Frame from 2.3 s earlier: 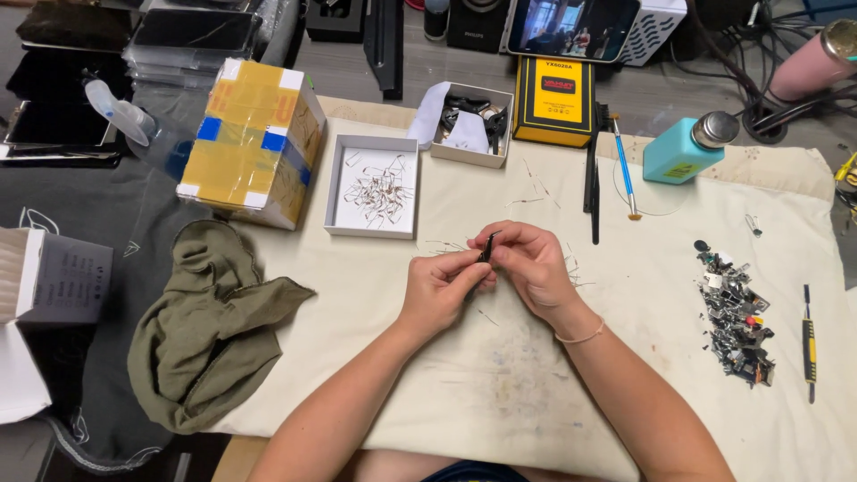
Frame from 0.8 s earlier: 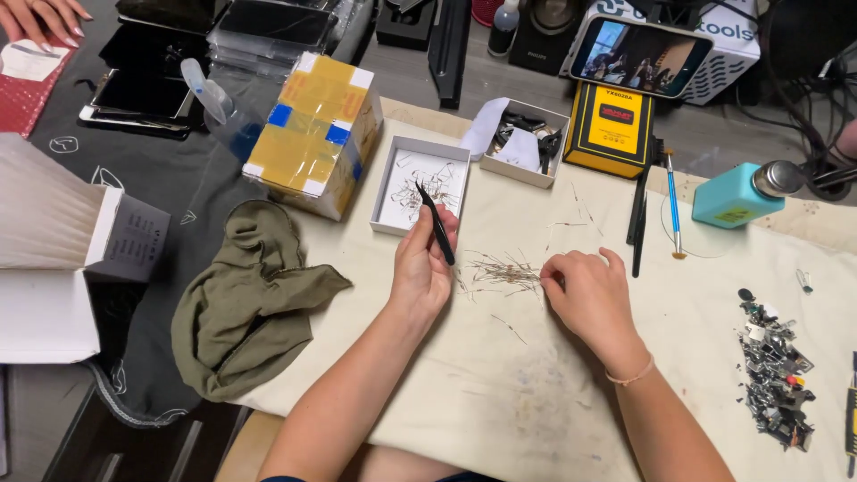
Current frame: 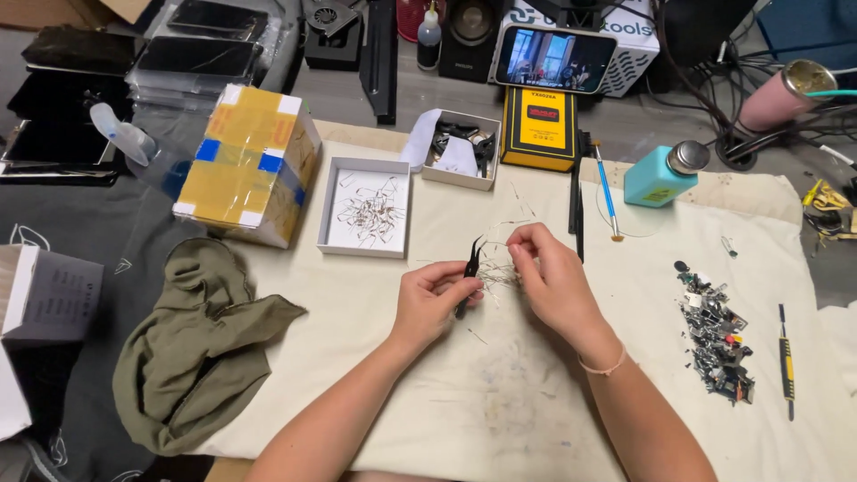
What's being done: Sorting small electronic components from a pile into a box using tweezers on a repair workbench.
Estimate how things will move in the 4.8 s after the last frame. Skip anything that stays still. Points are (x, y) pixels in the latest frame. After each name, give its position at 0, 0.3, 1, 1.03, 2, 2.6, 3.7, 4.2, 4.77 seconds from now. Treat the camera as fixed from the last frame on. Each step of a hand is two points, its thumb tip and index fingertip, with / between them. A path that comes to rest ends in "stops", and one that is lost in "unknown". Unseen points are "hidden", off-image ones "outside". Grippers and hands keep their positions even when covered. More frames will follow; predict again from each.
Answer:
black curved tweezers: (470, 274) (476, 274) (474, 278) (474, 278) (488, 291) (487, 293) (486, 296) (489, 299) (479, 285)
thin metal wire piece: (498, 244) (493, 248) (483, 254) (483, 253) hidden hidden hidden hidden hidden
left hand: (479, 282)/(475, 267) (481, 287)/(476, 262) (477, 283)/(478, 269) (477, 283)/(478, 269) (488, 302)/(492, 285) (488, 305)/(492, 290) (490, 307)/(492, 289) (493, 312)/(496, 294) (481, 294)/(483, 281)
right hand: (516, 248)/(511, 246) (506, 249)/(501, 245) (492, 257)/(488, 256) (492, 258)/(488, 256) (504, 279)/(480, 276) (493, 284)/(478, 276) (496, 295)/(478, 277) (496, 293)/(479, 282) (486, 278)/(483, 269)

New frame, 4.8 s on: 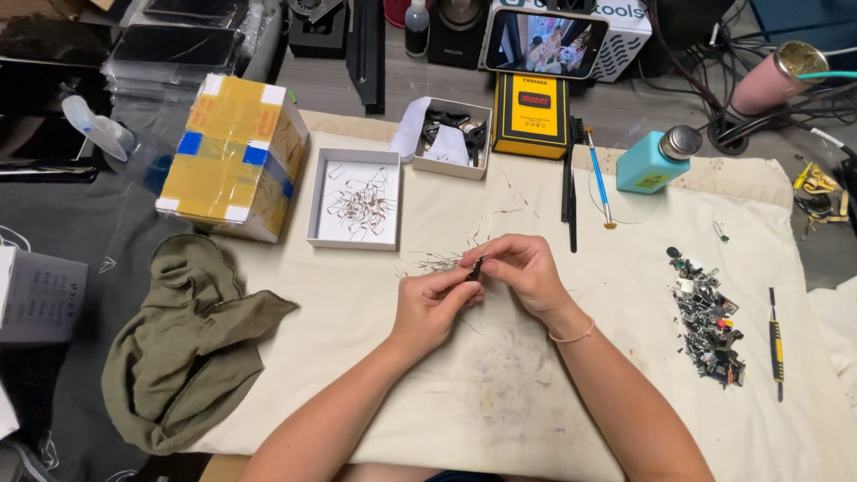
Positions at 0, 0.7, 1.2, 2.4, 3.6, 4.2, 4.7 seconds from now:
black curved tweezers: (473, 274) (467, 271) (472, 273) (481, 334) (481, 334) (485, 294) (476, 267)
thin metal wire piece: hidden (479, 255) (482, 255) hidden (463, 263) (511, 214) (489, 234)
left hand: (475, 284)/(477, 270) (469, 278)/(472, 265) (473, 279)/(475, 265) (477, 291)/(482, 290) (463, 269)/(468, 286) (491, 300)/(490, 288) (472, 279)/(484, 265)
right hand: (480, 267)/(476, 258) (480, 261)/(479, 260) (485, 261)/(488, 272) (472, 275)/(468, 278) (470, 259)/(465, 258) (524, 218)/(522, 215) (495, 234)/(491, 228)

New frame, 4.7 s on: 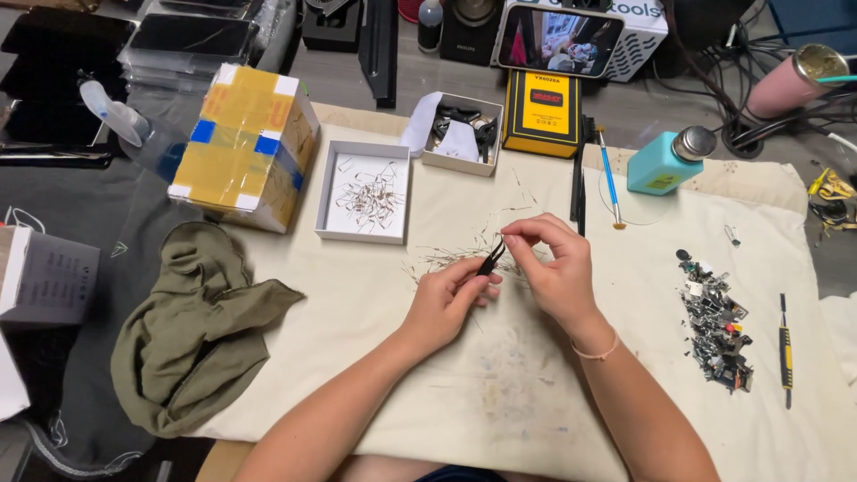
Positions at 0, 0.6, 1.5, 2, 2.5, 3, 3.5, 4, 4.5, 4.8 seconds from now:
black curved tweezers: (486, 266) (479, 266) (487, 278) (486, 277) (486, 278) (485, 275) (473, 264) (440, 253) (389, 230) (422, 242)
thin metal wire piece: (501, 234) (496, 237) hidden hidden hidden hidden (487, 244) (434, 202) hidden hidden
left hand: (482, 278)/(494, 265) (474, 276)/(489, 270) (482, 288)/(497, 285) (480, 287)/(495, 282) (483, 288)/(497, 280) (479, 284)/(493, 273) (469, 273)/(482, 267) (439, 247)/(454, 248) (378, 217)/(398, 213) (418, 232)/(430, 225)
right hand: (507, 234)/(503, 228) (507, 238)/(501, 236) (523, 248)/(490, 255) (520, 255)/(490, 256) (518, 257)/(495, 255) (499, 276)/(490, 249) (480, 265)/(489, 240) (484, 252)/(488, 224) (500, 273)/(503, 271) (494, 273)/(498, 273)

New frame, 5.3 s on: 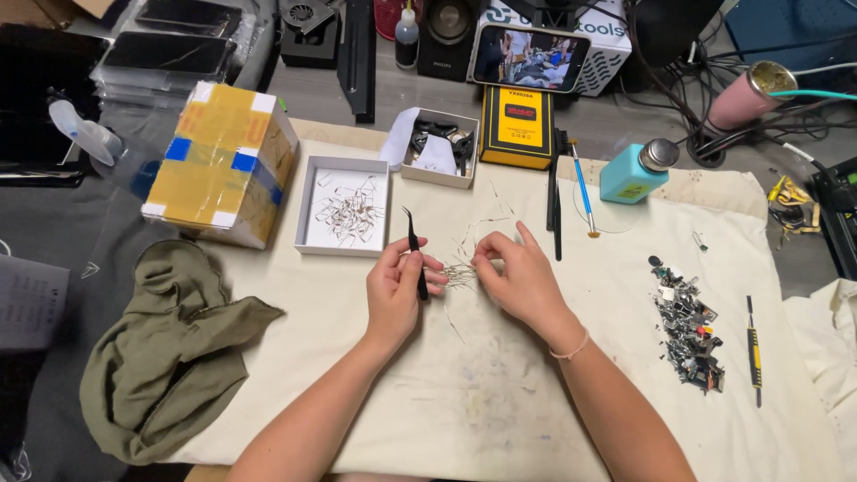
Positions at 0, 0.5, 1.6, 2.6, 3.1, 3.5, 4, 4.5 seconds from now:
black curved tweezers: (416, 257) (452, 269) (459, 271) (465, 281) stops
thin metal wire piece: (469, 260) (478, 243) (473, 254) hidden hidden hidden hidden hidden
left hand: (415, 255)/(425, 244) (452, 278)/(458, 263) (452, 283)/(463, 272) (457, 291)/(469, 283) stops
right hand: (476, 258)/(478, 261) (487, 242)/(483, 234) (477, 253)/(475, 243) (498, 257)/(465, 263) (498, 267)/(468, 267) (484, 273)/(466, 265) (486, 274)/(464, 265) (484, 274)/(459, 278)

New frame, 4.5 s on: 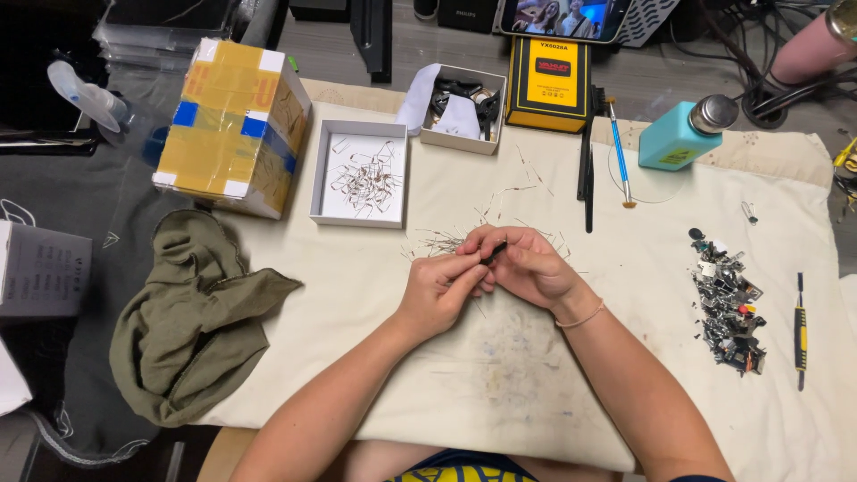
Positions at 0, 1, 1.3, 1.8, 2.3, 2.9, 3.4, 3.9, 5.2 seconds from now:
black curved tweezers: (489, 256) (477, 246) (476, 245) (490, 297) (480, 296) (480, 296) (480, 296) (480, 296) (491, 285)
thin metal wire piece: hidden (492, 229) (489, 225) (508, 213) (471, 243) (468, 242) (471, 239) (451, 214) hidden
left hand: (483, 267)/(494, 259) (474, 258)/(484, 242) (473, 254)/(483, 242) (508, 307)/(498, 280) (466, 249)/(467, 241) (459, 246)/(464, 245) (464, 244)/(466, 234) (443, 227)/(436, 212) (496, 291)/(498, 283)
right hand: (507, 247)/(481, 252) (490, 252)/(496, 216) (494, 240)/(499, 233) (516, 218)/(518, 218) (473, 252)/(473, 247) (471, 255)/(469, 256) (481, 243)/(475, 244) (487, 238)/(477, 231) (539, 211)/(523, 233)

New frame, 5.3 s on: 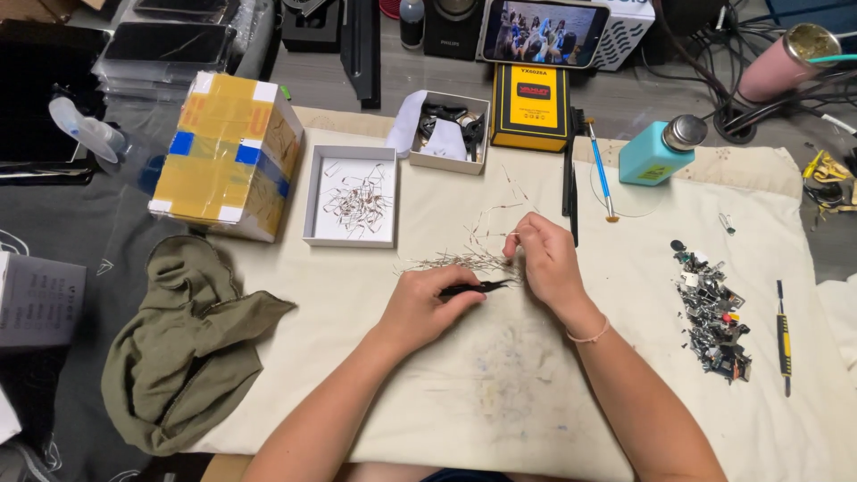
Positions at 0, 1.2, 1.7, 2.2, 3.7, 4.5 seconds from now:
black curved tweezers: (469, 288) (468, 269) (468, 271) (464, 283) (465, 285) (480, 280)
thin metal wire piece: (508, 236) (484, 245) (475, 246) (474, 244) (476, 250) hidden
left hand: (482, 297)/(481, 282) (475, 277)/(475, 264) (477, 278)/(483, 272) (476, 280)/(485, 264) (477, 283)/(488, 276) (488, 292)/(493, 300)
right hand: (521, 226)/(510, 251) (491, 253)/(490, 263) (482, 252)/(478, 251) (481, 250)/(475, 248) (479, 255)/(475, 249) (501, 270)/(472, 269)

